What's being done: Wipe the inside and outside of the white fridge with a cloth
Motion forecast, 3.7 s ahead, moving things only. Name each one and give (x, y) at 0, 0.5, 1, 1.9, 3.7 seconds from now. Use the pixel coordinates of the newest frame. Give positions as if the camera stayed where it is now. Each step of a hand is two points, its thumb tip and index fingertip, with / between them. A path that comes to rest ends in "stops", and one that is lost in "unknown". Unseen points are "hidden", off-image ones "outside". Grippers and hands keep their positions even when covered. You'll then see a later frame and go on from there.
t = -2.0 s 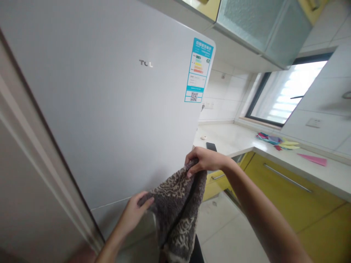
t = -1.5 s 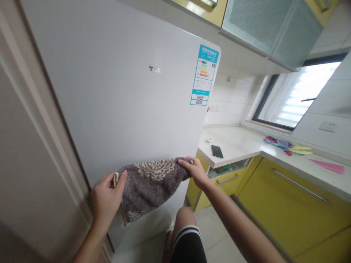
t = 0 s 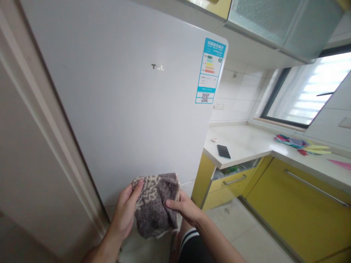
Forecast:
gray-brown patterned cloth: (156, 204) (158, 216) (155, 232) (157, 215) (210, 116)
left hand: (142, 180)/(148, 180) (153, 201)/(152, 199) (153, 228)/(147, 201) (151, 210)/(150, 208) (117, 189)/(93, 183)
right hand: (170, 199)/(163, 195) (169, 203)/(166, 193) (164, 230)/(159, 204) (168, 206)/(168, 197) (196, 131)/(211, 117)

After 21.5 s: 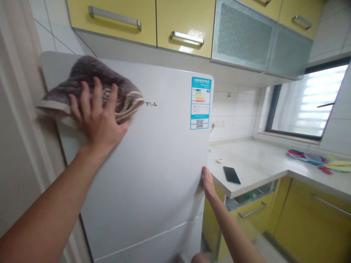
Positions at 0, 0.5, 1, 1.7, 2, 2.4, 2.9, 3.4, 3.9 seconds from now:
gray-brown patterned cloth: (93, 91) (118, 209) (138, 127) (106, 138) (174, 172) (120, 218) (125, 65) (176, 70) (68, 98)
left hand: (134, 119)/(120, 91) (131, 217)/(134, 202) (157, 151)/(157, 128) (138, 155)/(126, 135) (172, 186)/(184, 171) (129, 230)/(134, 212) (159, 72)/(147, 59) (192, 79)/(180, 69) (102, 119)/(76, 98)

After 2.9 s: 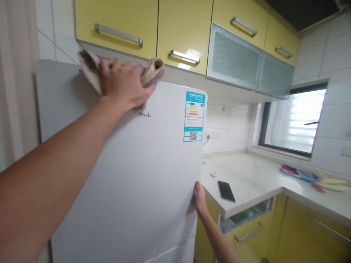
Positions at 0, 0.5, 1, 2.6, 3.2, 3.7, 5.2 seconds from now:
gray-brown patterned cloth: (122, 77) (172, 84) (59, 104) (83, 258) (85, 215) (79, 117) (168, 171)
left hand: (155, 85)/(144, 73) (186, 93)/(176, 83) (92, 127)/(68, 105) (115, 254)/(106, 230) (107, 222)/(105, 204) (115, 135)/(102, 107) (162, 183)/(179, 169)

